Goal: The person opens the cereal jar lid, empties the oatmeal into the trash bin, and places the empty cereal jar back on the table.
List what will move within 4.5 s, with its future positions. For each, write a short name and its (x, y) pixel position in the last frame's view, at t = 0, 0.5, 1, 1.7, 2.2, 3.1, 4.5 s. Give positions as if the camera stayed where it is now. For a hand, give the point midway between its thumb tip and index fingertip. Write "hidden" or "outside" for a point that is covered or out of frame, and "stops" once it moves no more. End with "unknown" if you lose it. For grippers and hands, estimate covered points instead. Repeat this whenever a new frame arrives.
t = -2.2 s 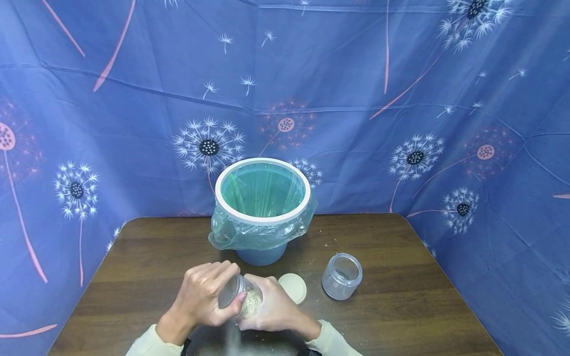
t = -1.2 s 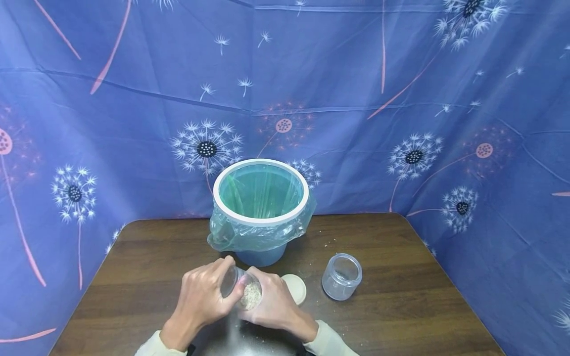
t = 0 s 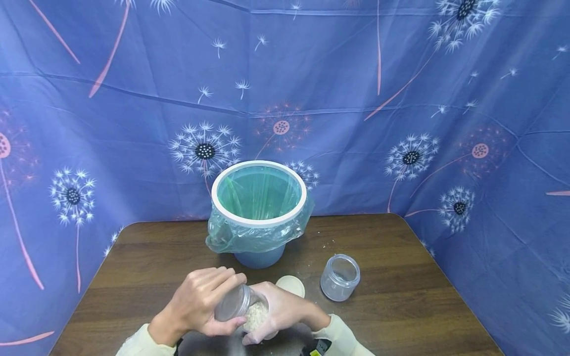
clear plastic jar of oatmeal: (253, 311) (252, 312) (252, 309) (250, 305) (249, 300) (250, 291) (252, 303)
clear round jar lid: (232, 303) (232, 305) (232, 302) (231, 296) (231, 291) (231, 281) (232, 295)
left hand: (248, 300) (247, 303) (246, 300) (245, 293) (242, 287) (244, 280) (247, 293)
right hand: (243, 329) (243, 334) (241, 330) (242, 319) (244, 313) (247, 304) (245, 324)

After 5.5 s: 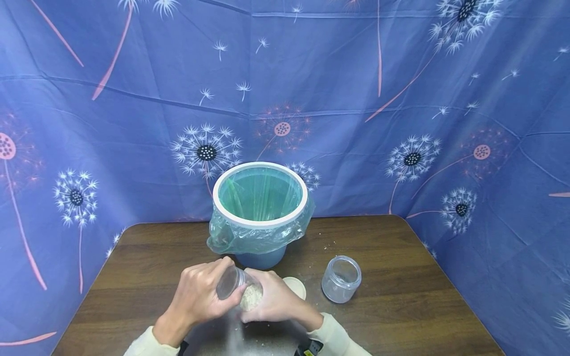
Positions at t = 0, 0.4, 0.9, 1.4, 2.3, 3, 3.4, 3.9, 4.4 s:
clear plastic jar of oatmeal: (248, 293) (247, 288) (247, 285) (249, 290) (254, 310) (251, 302) (249, 296) (246, 291) (248, 288)
clear round jar lid: (229, 283) (228, 278) (228, 276) (230, 279) (233, 301) (231, 291) (230, 284) (226, 280) (227, 278)
left hand: (239, 281) (237, 277) (239, 276) (244, 276) (248, 301) (244, 288) (241, 282) (235, 278) (241, 275)
right hand: (244, 308) (241, 297) (242, 296) (239, 303) (247, 333) (240, 322) (237, 312) (243, 307) (242, 303)

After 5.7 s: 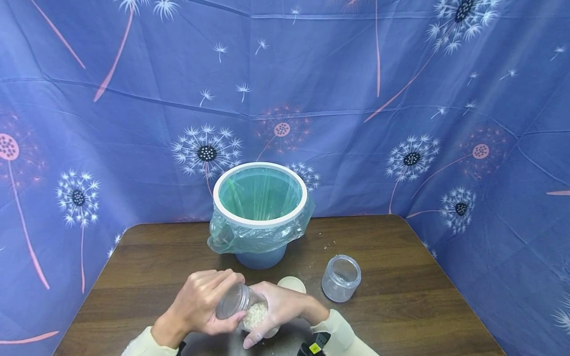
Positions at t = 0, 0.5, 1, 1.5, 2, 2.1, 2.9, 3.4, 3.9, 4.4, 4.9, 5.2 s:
clear plastic jar of oatmeal: (253, 311) (251, 304) (250, 296) (249, 293) (250, 291) (251, 291) (252, 287) (261, 282) (266, 279) (274, 273) (281, 269) (284, 266)
clear round jar lid: (232, 302) (231, 293) (230, 285) (230, 282) (230, 280) (230, 280) (221, 275) (216, 280) (214, 293) (209, 300) (207, 306) (205, 307)
left hand: (247, 300) (244, 290) (241, 281) (239, 278) (237, 278) (237, 278) (229, 272) (230, 278) (225, 293) (218, 301) (215, 311) (216, 313)
right hand: (245, 333) (240, 325) (239, 312) (243, 310) (244, 307) (244, 306) (249, 304) (257, 299) (262, 294) (269, 286) (278, 282) (284, 280)

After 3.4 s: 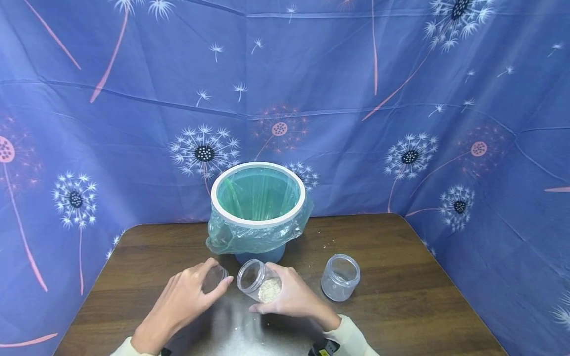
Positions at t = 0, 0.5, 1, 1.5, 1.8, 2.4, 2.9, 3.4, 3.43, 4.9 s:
clear plastic jar of oatmeal: (260, 282) (265, 278) (273, 273) (279, 269) (282, 265) (298, 248) (306, 231) (312, 215) (311, 215) (301, 192)
clear round jar lid: (215, 280) (212, 293) (208, 300) (206, 306) stops
left hand: (229, 278) (224, 293) (217, 302) (214, 311) (215, 313) (223, 307) (222, 276) (204, 236) (204, 233) (220, 199)
right hand: (256, 298) (261, 293) (267, 286) (277, 282) (283, 279) (299, 262) (302, 240) (309, 223) (310, 221) (313, 199)

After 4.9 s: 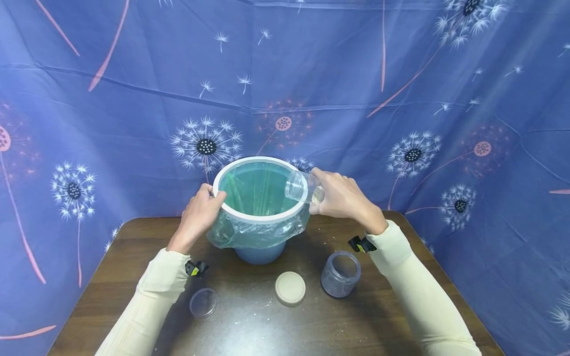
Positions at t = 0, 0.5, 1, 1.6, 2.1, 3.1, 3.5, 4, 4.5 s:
clear plastic jar of oatmeal: (305, 189) (301, 184) (298, 183) (297, 184) (295, 181) (292, 181) stops
right hand: (316, 196) (316, 190) (312, 187) (310, 187) (309, 182) (307, 180) stops

